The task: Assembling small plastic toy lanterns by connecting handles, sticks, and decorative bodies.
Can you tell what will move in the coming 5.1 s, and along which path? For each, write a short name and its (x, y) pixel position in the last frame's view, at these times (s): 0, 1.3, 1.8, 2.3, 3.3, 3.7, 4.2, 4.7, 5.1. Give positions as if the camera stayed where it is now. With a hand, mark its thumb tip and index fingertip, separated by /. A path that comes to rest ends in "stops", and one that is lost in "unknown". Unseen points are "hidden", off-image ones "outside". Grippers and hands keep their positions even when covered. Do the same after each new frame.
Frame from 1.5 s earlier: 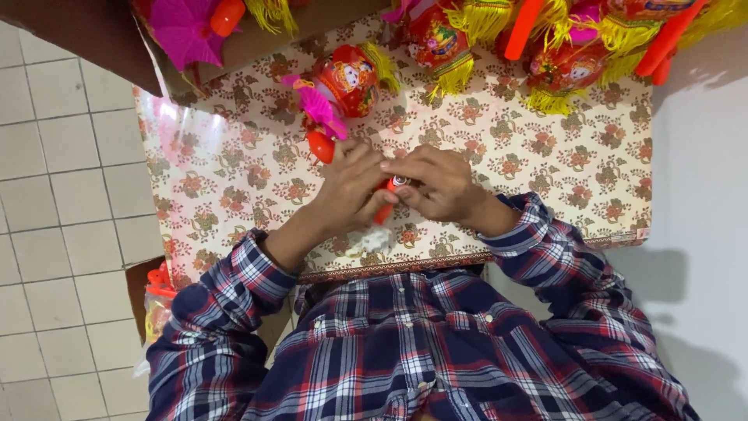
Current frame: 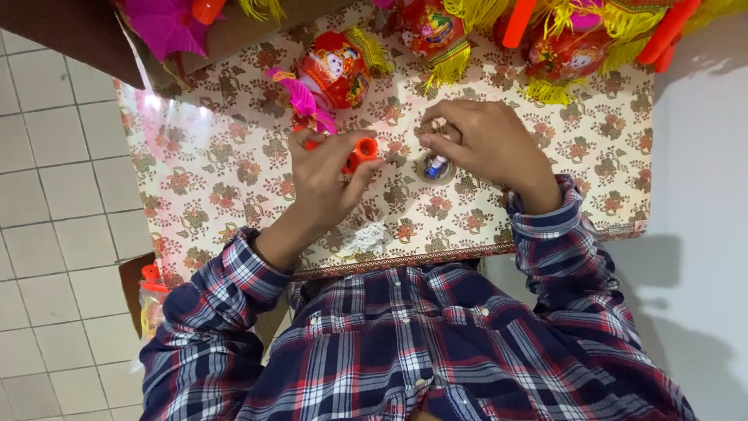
orange plastic handle tube: hidden (362, 136) (393, 120) (388, 128) (388, 147) (436, 149) (430, 148) (421, 133) (414, 142)
blue and white battery: hidden hidden hidden (430, 115) hidden hidden (441, 178) stops
left hand: (383, 163)/(374, 136) (349, 136)/(330, 108) (367, 138)/(356, 113) (360, 147)/(352, 136) (355, 168)/(349, 136) (398, 172)/(393, 142) (391, 173)/(394, 153) (386, 155)/(379, 129) (380, 149)/(381, 133)
right hand: (423, 141)/(424, 121) (404, 161)/(389, 146) (444, 109)/(432, 101) (431, 118)/(424, 106) (422, 168)/(407, 120) (434, 178)/(419, 155) (433, 152)/(414, 144) (416, 141)/(418, 125) (411, 147)/(408, 133)

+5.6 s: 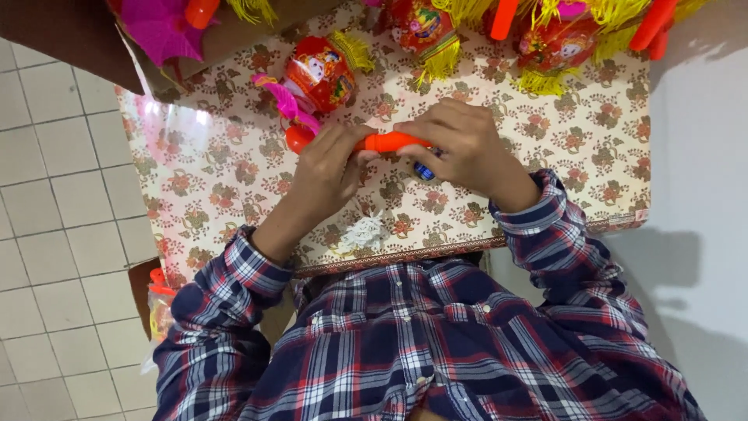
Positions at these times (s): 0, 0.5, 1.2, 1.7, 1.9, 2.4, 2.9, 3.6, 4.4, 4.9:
orange plastic handle tube: (400, 143) (395, 143) (405, 136) (407, 130) (408, 131) (409, 134) (406, 125) (400, 125) (376, 127) (344, 187)
left hand: (377, 151)/(376, 135) (378, 150)/(376, 133) (368, 142)/(365, 127) (366, 141)/(363, 124) (368, 142)/(365, 124) (367, 145)/(364, 127) (364, 142)/(359, 124) (363, 140)/(358, 121) (353, 138)/(329, 107) (351, 154)/(275, 98)
right hand: (399, 154)/(399, 133) (401, 155)/(396, 135) (415, 141)/(407, 129) (424, 123)/(423, 122) (429, 122)/(425, 123) (427, 123)/(435, 133) (426, 120)/(423, 110) (410, 131)/(412, 112) (417, 127)/(420, 149) (349, 204)/(349, 154)

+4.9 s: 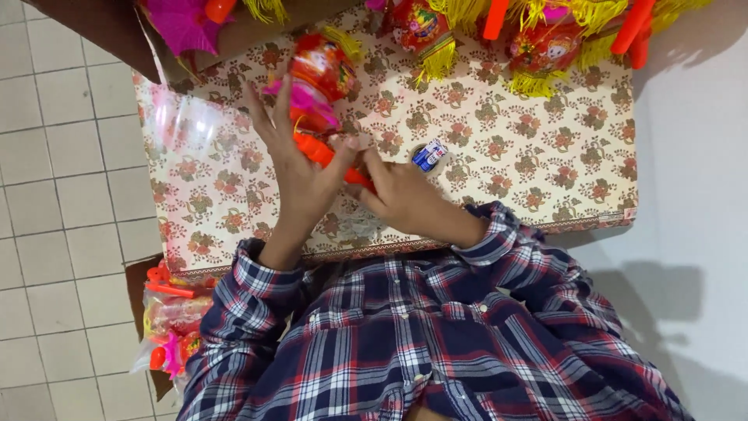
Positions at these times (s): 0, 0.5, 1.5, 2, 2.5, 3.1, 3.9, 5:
red toy lantern with pink top and yellow fringe: (319, 74) (319, 75) (334, 97) (338, 112) (361, 114) (354, 110) (349, 112) (356, 105)
orange plastic handle tube: (345, 170) (317, 154) (254, 120) (252, 134) (257, 133) (250, 130) hidden (240, 111)
white frayed rag: (365, 223) (352, 210) (353, 87) (340, 105) (348, 46) (345, 62) (347, 82) (374, 31)
left hand: (352, 133)/(283, 77) (317, 109)/(291, 70) (365, 154)/(326, 64) (351, 136)/(321, 78) (356, 163)/(341, 94) (345, 149)/(330, 84) (359, 155)/(314, 65) (350, 142)/(324, 83)
right hand: (349, 186)/(350, 139) (373, 211)/(350, 201) (335, 90)/(333, 57) (329, 109)/(322, 65) (340, 47)/(341, 77) (343, 53)/(330, 56) (353, 74)/(345, 82) (376, 36)/(357, 23)

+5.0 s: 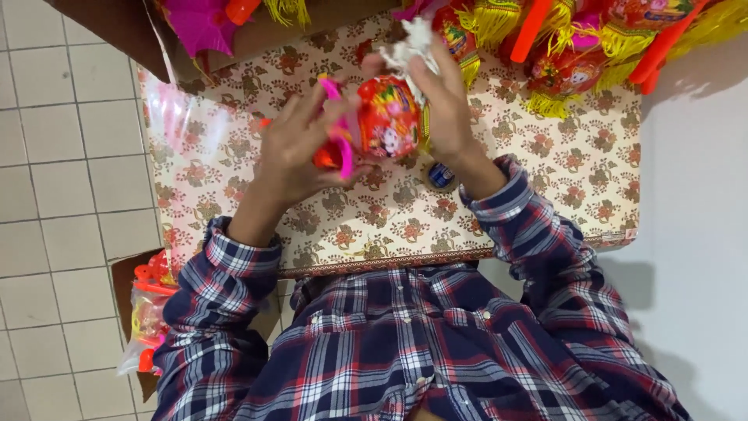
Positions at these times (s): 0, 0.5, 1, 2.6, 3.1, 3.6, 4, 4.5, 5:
red toy lantern with pink top and yellow fringe: (381, 119) (387, 132) (384, 129) (360, 89) (386, 120) (386, 158) (336, 49) (341, 54) (339, 54)
orange plastic handle tube: (265, 123) (271, 126) (270, 130) (364, 195) (358, 188) (352, 180) (347, 174) (374, 189) (371, 189)
white frayed rag: (410, 49) (411, 62) (402, 71) (370, 124) (403, 38) (387, 135) (475, 82) (375, 111) (383, 113)
left hand: (373, 157)/(357, 100) (382, 172)/(359, 112) (386, 171)/(357, 100) (322, 106)/(374, 97) (346, 134)/(371, 117) (377, 145)/(374, 122) (300, 83)/(342, 70) (304, 94)/(373, 89) (303, 91)/(369, 98)
right hand: (414, 56)/(393, 39) (401, 73)/(391, 53) (405, 80)/(400, 29) (384, 155)/(409, 57) (432, 74)/(401, 55) (384, 120)/(352, 94) (476, 87)/(470, 67) (371, 124)/(387, 113) (399, 108)/(395, 93)

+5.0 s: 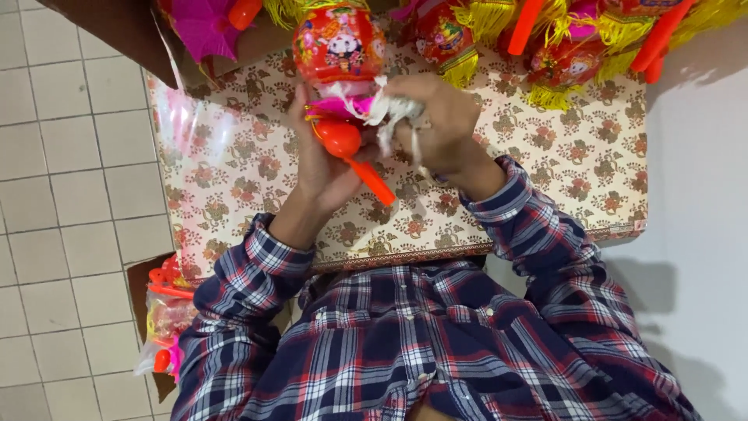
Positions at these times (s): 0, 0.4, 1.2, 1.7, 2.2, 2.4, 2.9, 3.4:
red toy lantern with pink top and yellow fringe: (339, 51) (342, 51) (348, 76) (362, 91) (366, 109) (364, 108) (376, 119) (393, 124)
orange plastic handle tube: (373, 182) (377, 182) hidden hidden (252, 91) (250, 91) (256, 97) (264, 101)
left hand: (305, 88)/(368, 94) (305, 87)/(371, 94) (335, 105)/(298, 34) (349, 126)/(325, 47) (360, 160)/(329, 71) (358, 158)/(327, 70) (365, 160)/(338, 81) (376, 173)/(359, 89)
right hand: (399, 103)/(394, 88) (386, 110)/(389, 90) (384, 122)/(404, 38) (427, 84)/(430, 80) (424, 84)/(424, 84) (432, 86)/(433, 60) (449, 76)/(454, 73) (427, 143)/(399, 78)

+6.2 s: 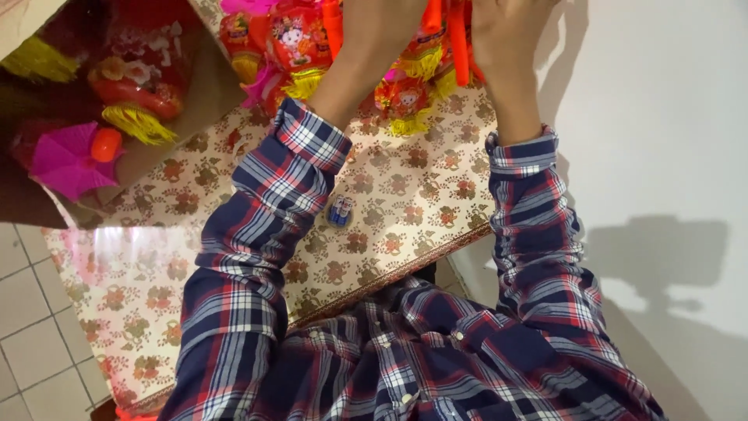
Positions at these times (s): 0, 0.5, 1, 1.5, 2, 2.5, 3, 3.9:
red toy lantern with pink top and yellow fringe: (68, 156) (68, 156) (42, 154) (73, 190) (63, 249) (105, 211) (143, 205) (150, 204)
orange plastic handle tube: hidden hidden hidden hidden (174, 174) (266, 186) (293, 191) (301, 192)

